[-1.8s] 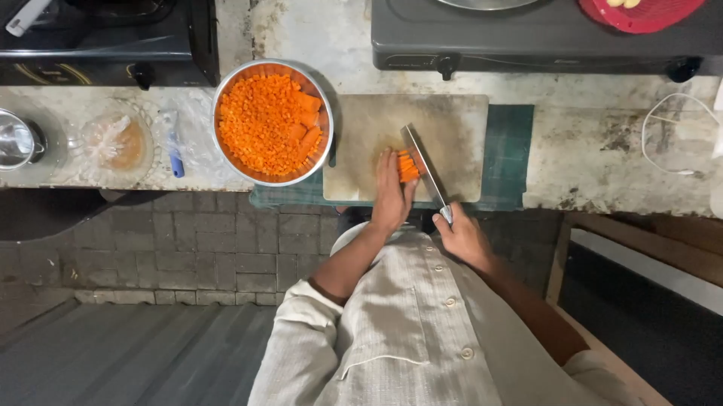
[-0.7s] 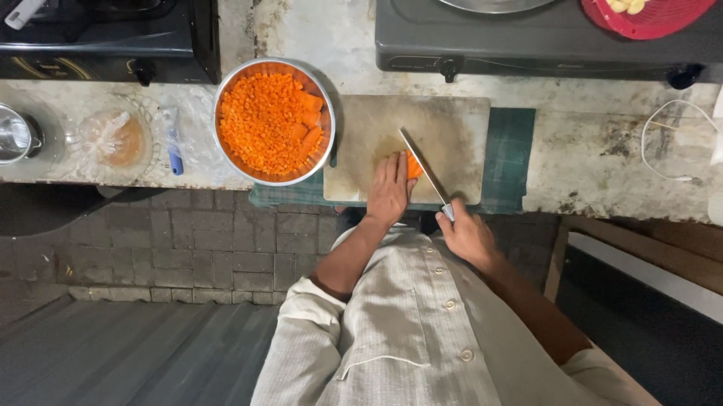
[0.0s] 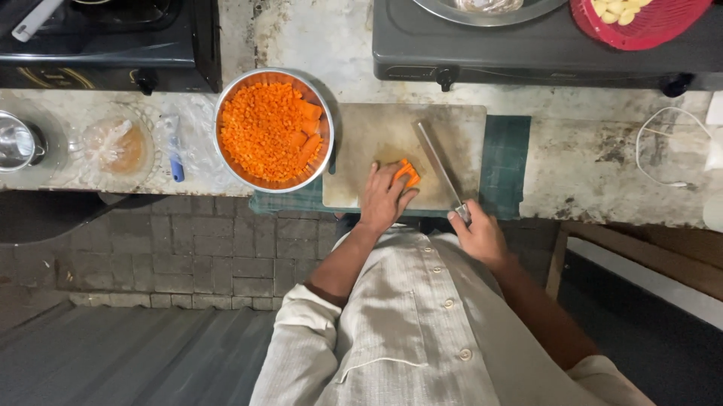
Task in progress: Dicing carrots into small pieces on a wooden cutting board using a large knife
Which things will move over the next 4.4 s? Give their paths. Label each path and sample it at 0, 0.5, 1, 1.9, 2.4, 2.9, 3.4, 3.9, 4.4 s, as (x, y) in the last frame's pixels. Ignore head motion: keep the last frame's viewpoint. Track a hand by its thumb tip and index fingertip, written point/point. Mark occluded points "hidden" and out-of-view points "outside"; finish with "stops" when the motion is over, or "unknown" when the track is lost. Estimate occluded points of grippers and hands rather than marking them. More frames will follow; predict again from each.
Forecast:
steel cleaver: (439, 166) (420, 177) (421, 199) (451, 210) (455, 179) (429, 176) (426, 178) (427, 176) (419, 174)
thin carrot stick: hidden (428, 177) (423, 190) (413, 162) hidden hidden hidden hidden hidden
left hand: (419, 191)/(409, 174) (377, 189)/(373, 178) (417, 188)/(417, 185) (407, 172)/(404, 168) (393, 176)/(389, 174) (394, 171)/(398, 169) (399, 173)/(404, 170) (413, 185)/(411, 184) (410, 188)/(406, 184)
right hand: (451, 218)/(460, 214) (453, 221)/(461, 204) (451, 223)/(454, 210) (493, 250)/(492, 227) (476, 235)/(481, 222) (453, 225)/(455, 207) (451, 227)/(452, 209) (452, 224)/(453, 205) (441, 224)/(445, 205)

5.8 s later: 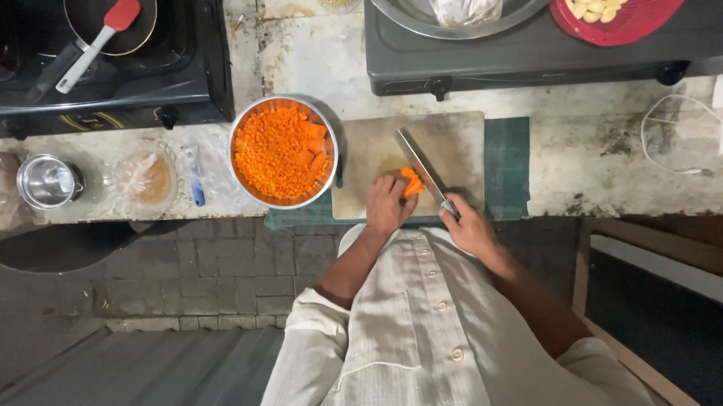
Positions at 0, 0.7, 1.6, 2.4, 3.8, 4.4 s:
steel cleaver: (423, 167) (415, 176) (411, 167) (412, 165) (407, 168) (405, 165)

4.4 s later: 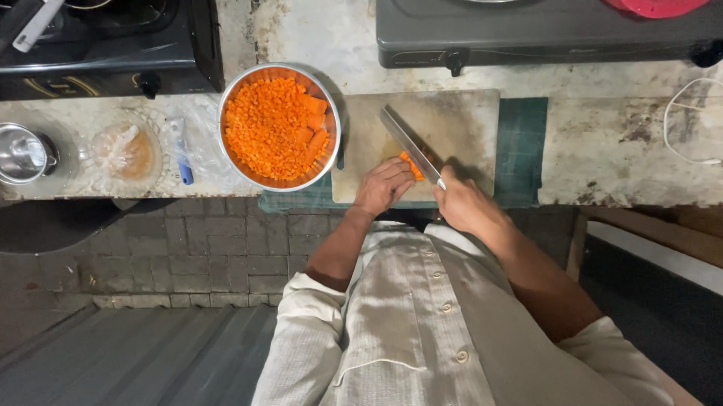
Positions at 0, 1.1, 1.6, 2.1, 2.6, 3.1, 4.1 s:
steel cleaver: (411, 145) (411, 152) (397, 135) (409, 149) (402, 147) stops
right hand: (436, 189)/(443, 184) (434, 200)/(444, 185) (418, 181)/(428, 165) (431, 197)/(441, 184) (421, 191)/(433, 176) (426, 194)/(437, 179) (425, 197)/(435, 188)

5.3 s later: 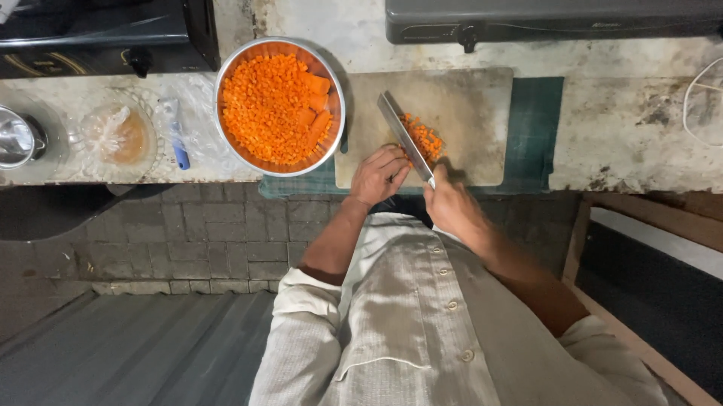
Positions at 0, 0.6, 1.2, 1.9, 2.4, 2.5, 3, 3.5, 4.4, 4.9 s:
steel cleaver: (407, 136) (395, 117) (402, 137) (399, 127) (393, 127) (390, 120) (395, 132) (391, 127) (403, 118) (425, 112)
left hand: (409, 166)/(409, 164) (409, 167)/(409, 166) (407, 165)/(406, 164) (399, 168)/(402, 165) (400, 164)/(403, 163) (399, 164)/(402, 163) (395, 163)/(396, 162) (396, 161)/(396, 164) (404, 154)/(406, 152) (403, 125)/(404, 110)
right hand: (426, 188)/(438, 172) (417, 165)/(429, 149) (422, 189)/(432, 177) (424, 177)/(432, 166) (414, 174)/(424, 163) (410, 170)/(420, 159) (418, 178)/(425, 169) (414, 170)/(423, 158) (432, 168)/(437, 162) (457, 164)/(453, 168)

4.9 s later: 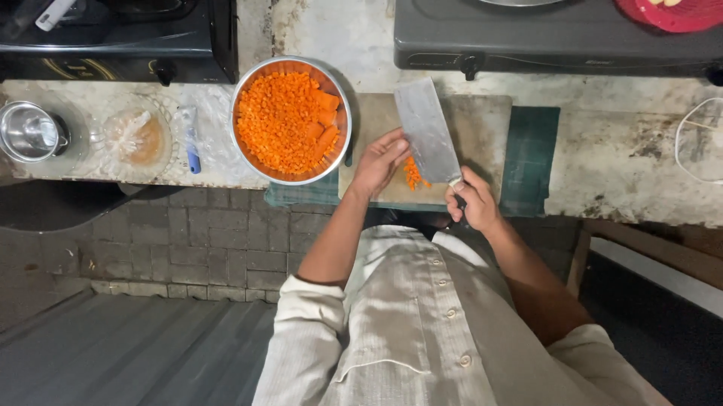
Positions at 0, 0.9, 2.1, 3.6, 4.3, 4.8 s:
steel cleaver: (428, 132) (437, 114) (411, 168) (506, 194) (494, 200) (489, 176)
bunch of cut carrot pieces: (415, 170) (415, 170) (415, 170) (415, 170) (415, 170) (428, 161)
left hand: (407, 143)/(409, 129) (420, 158)/(423, 149) (466, 218)/(478, 174) (461, 98)/(460, 95) (459, 87)/(457, 88) (427, 166)/(425, 148)
right hand: (457, 183)/(452, 187) (458, 168)/(454, 172) (452, 214)/(462, 211) (527, 255)/(540, 258) (512, 259)/(524, 268) (511, 231)/(521, 219)

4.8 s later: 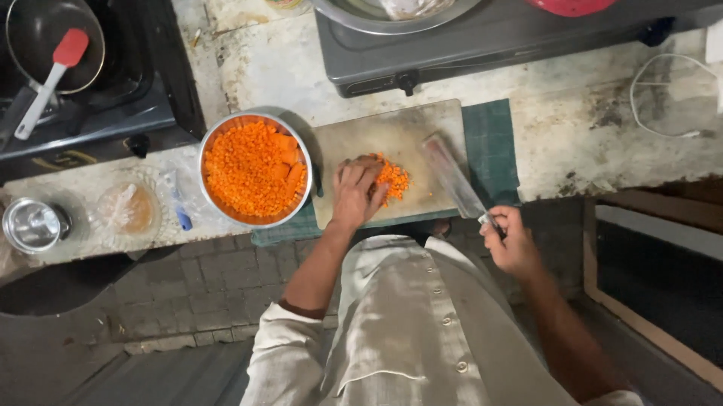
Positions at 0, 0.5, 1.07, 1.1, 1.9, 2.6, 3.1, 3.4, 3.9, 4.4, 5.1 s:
steel cleaver: (454, 178) (436, 177) (406, 171) (406, 171) (293, 170) (412, 183) (442, 187) (435, 181) (437, 171) (430, 177) (423, 175)
bunch of cut carrot pieces: (389, 178) (392, 181) (393, 179) (393, 179) (269, 185) hidden hidden hidden hidden hidden hidden
left hand: (387, 184)/(382, 167) (413, 203)/(384, 144) (407, 173)/(388, 153) (406, 172)/(388, 153) (284, 170)/(263, 161) (251, 153)/(245, 175) (378, 193)/(379, 185) (383, 202)/(385, 195) (269, 165)/(272, 169) (290, 150)/(281, 134) (282, 166)/(266, 161)
right hand: (486, 227)/(494, 214) (455, 221)/(452, 212) (405, 220)/(403, 212) (403, 220)/(401, 212) (321, 224)/(320, 223) (441, 234)/(441, 228) (460, 236)/(460, 232) (453, 231)/(454, 227) (452, 225)/(454, 219) (449, 229)/(448, 224) (443, 229)/(443, 223)

